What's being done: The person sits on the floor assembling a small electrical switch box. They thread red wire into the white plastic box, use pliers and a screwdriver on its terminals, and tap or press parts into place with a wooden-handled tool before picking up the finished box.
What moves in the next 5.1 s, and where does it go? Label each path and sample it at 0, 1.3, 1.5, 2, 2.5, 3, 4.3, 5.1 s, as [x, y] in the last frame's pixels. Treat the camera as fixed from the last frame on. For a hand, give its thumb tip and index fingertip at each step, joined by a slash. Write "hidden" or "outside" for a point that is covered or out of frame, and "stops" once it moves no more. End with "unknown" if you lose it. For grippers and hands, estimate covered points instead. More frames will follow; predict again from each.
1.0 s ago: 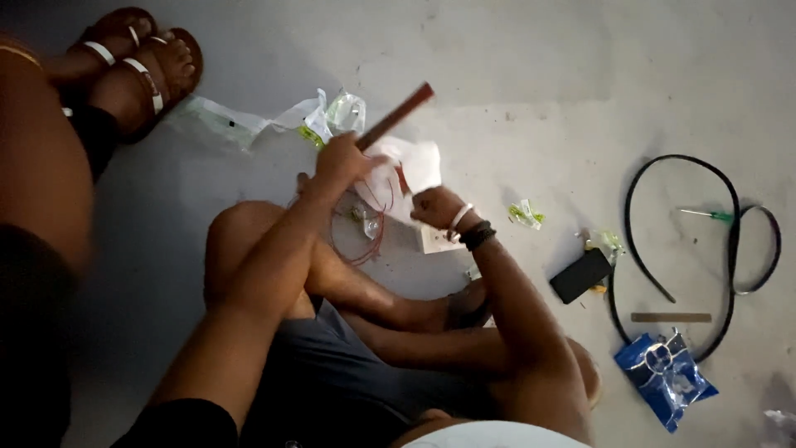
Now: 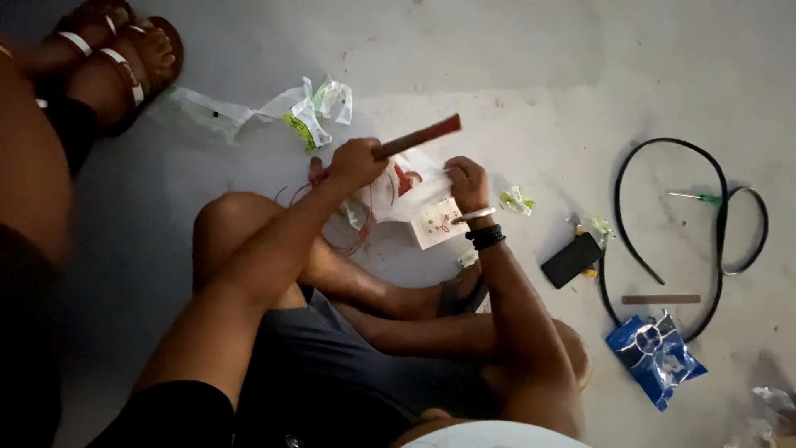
wooden-handled hammer: [386, 149] [364, 128] [364, 125] [355, 113] [422, 195] [501, 222] [475, 244] [432, 213]
thin red wire: [342, 218] [359, 212] [361, 212] [393, 228] [448, 330] [554, 372] [579, 345] [501, 310]
white plastic bag of tools: [404, 184] [411, 178] [419, 192] stops
left hand: [389, 159]/[380, 155] [376, 146]/[366, 154] [372, 143]/[362, 152] [381, 125]/[369, 144] [457, 220]/[447, 246] [491, 299]/[504, 235] [486, 266]/[464, 281] [459, 243]/[446, 250]
right hand: [449, 170]/[443, 172] [417, 180]/[414, 161] [450, 215]/[453, 200] [463, 213]/[465, 205] [366, 314]/[364, 272] [563, 260]/[541, 272] [560, 261]/[539, 265] [464, 293]/[450, 279]

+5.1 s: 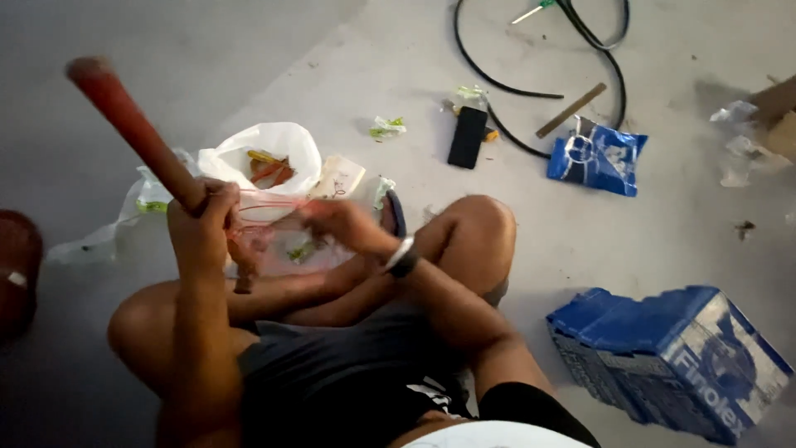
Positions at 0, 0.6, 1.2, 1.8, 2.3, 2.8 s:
wooden-handled hammer: [180, 187] [351, 239] [151, 247] outside outside outside
thin red wire: [280, 224] [347, 245] [176, 223] outside outside hidden
left hand: [242, 187]/[241, 201] [367, 269]/[360, 254] [206, 253]/[206, 257] outside outside outside
right hand: [304, 218]/[294, 215] [364, 199]/[355, 220] [507, 222]/[508, 227] [509, 349]/[528, 338] [455, 369]/[484, 355] [406, 324]/[449, 313]

